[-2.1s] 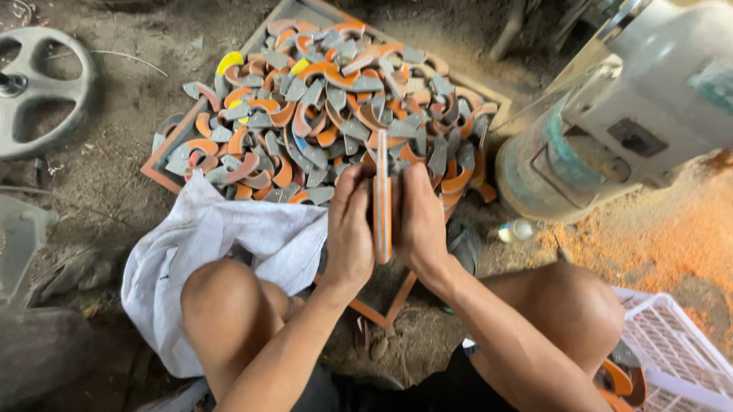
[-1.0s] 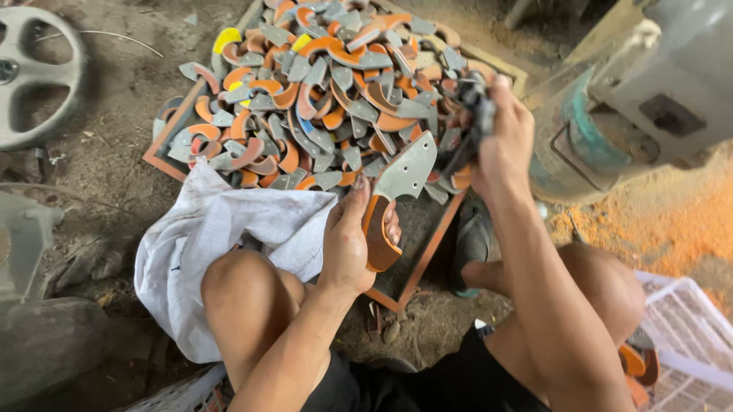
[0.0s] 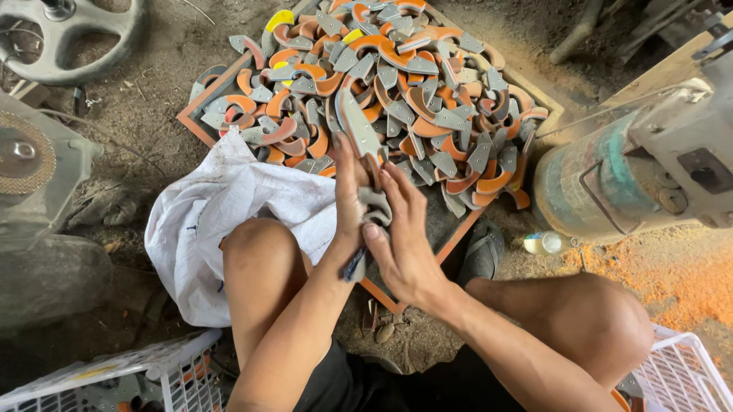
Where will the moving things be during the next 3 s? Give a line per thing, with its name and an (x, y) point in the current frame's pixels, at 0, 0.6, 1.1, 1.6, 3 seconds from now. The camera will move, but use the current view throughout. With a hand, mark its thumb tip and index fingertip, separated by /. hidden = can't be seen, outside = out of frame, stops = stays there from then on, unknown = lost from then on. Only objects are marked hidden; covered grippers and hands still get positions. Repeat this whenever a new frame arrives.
grey and dark blue rag: (371, 220) (475, 138) (417, 182) (420, 182) (438, 156)
grey and orange handle with speckled grip: (362, 143) (406, 187) (411, 221) (405, 219) (373, 178)
left hand: (330, 143)/(375, 141) (374, 165)/(410, 162) (391, 178)/(421, 195) (382, 177)/(418, 181) (338, 161)/(373, 160)
right hand: (380, 220)/(392, 175) (469, 115)/(447, 116) (414, 176)/(421, 158) (436, 158)/(438, 126) (467, 127)/(441, 133)

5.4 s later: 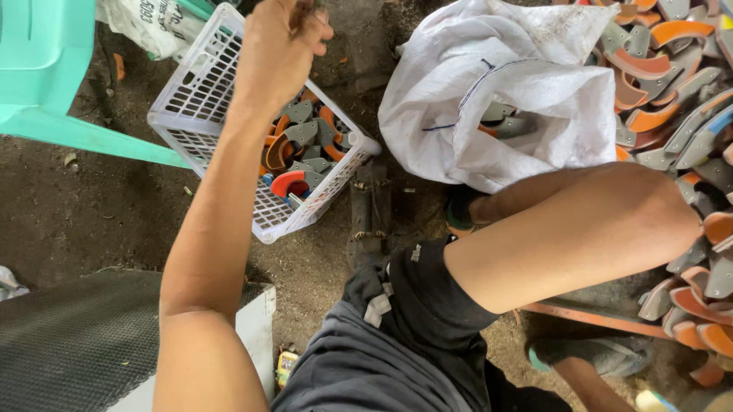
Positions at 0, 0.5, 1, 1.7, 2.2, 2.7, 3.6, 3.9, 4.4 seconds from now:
left hand: (321, 10)/outside outside (690, 277)/(704, 280) outside outside outside outside outside outside
right hand: (729, 163)/(728, 158) outside outside outside outside outside outside outside outside

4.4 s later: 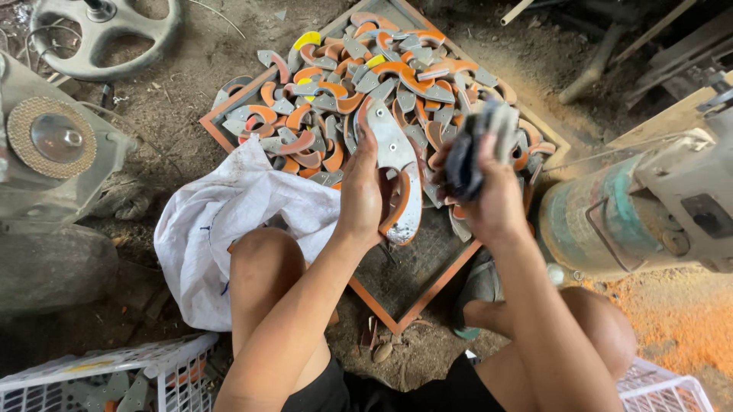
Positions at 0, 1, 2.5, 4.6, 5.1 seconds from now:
grey and dark blue rag: (479, 149) (457, 165) (447, 161) hidden (438, 159)
grey and orange curved handle: (397, 172) (427, 224) (426, 217) hidden (214, 248)
left hand: (359, 133)/(392, 120) (408, 170)/(441, 194) (425, 179)/(437, 172) (266, 226)/(262, 213) (231, 290)/(233, 286)
right hand: (467, 138)/(442, 142) (456, 157)/(444, 154) (462, 162)/(458, 137) unknown

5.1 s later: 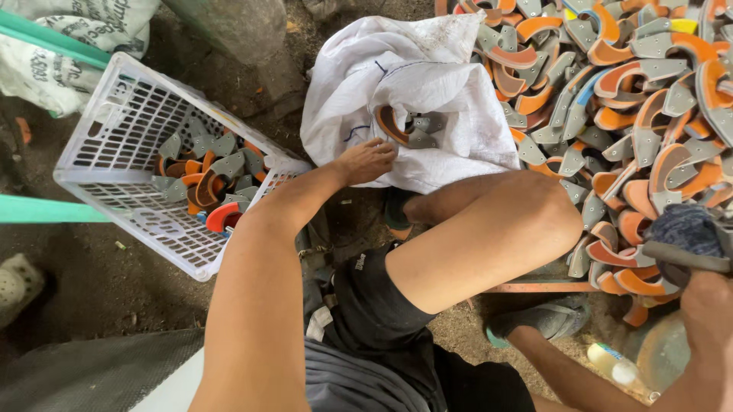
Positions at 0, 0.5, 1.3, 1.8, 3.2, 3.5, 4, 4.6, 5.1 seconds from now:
grey and dark blue rag: (687, 238) (719, 269) outside outside outside outside outside (724, 261) (671, 256)
grey and bright orange curved handle: hidden hidden hidden (616, 167) (715, 278) outside outside outside outside
left hand: (384, 171)/(386, 169) (410, 147)/(413, 142) (546, 163)/(551, 156) (634, 157)/(624, 156) outside (716, 171)/outside outside outside (697, 93)/outside
right hand: (706, 277)/(698, 277) (729, 289)/(727, 279) outside outside outside outside outside outside/(729, 233) (666, 253)/(703, 235)

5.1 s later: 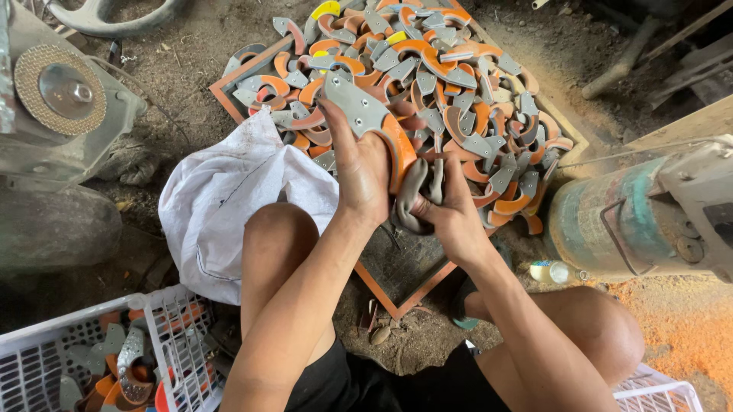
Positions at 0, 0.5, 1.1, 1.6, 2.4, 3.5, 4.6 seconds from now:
grey and dark blue rag: (419, 192) (448, 176) (463, 185) (476, 183) (456, 183) (454, 184) (501, 165)
grey and bright orange curved handle: (376, 126) (427, 174) (441, 203) (439, 202) (435, 216) (432, 218) (443, 205)
left hand: (316, 110)/(395, 106) (398, 133)/(450, 140) (432, 155)/(469, 168) (423, 150)/(465, 159) (430, 157)/(465, 175) (431, 156)/(467, 176) (420, 155)/(468, 183)
right hand: (415, 193)/(421, 167) (440, 174)/(449, 143) (449, 179)/(467, 158) (467, 170)/(464, 153) (444, 184)/(457, 148) (443, 183)/(456, 151) (502, 151)/(484, 139)

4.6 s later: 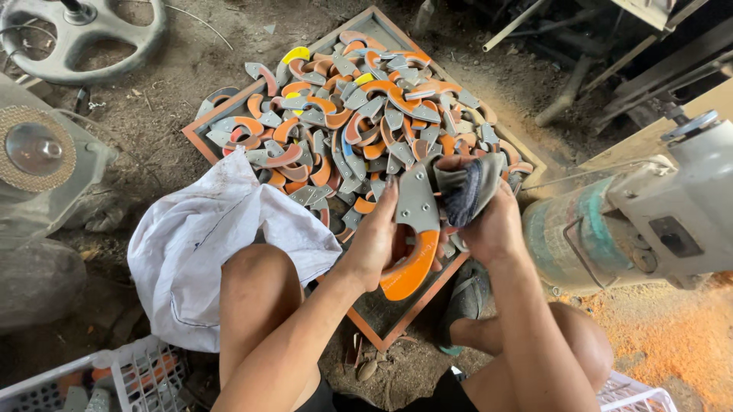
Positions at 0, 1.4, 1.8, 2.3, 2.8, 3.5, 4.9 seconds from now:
grey and dark blue rag: (467, 189) (430, 206) (463, 194) (457, 196) (458, 191) (447, 190) (499, 153)
grey and bright orange curved handle: (417, 229) (412, 204) (408, 214) (407, 212) (368, 173) (206, 260) hidden
left hand: (392, 183)/(439, 207) (395, 183)/(410, 184) (397, 186)/(411, 186) (395, 185)/(409, 187) (365, 156)/(369, 149) (187, 246)/(197, 245) (346, 172)/(353, 165)
right hand: (466, 176)/(450, 166) (417, 202)/(429, 160) (464, 180)/(460, 163) (457, 177)/(450, 169) (461, 176)/(455, 156) (438, 173)/(438, 167) (490, 136)/(495, 130)

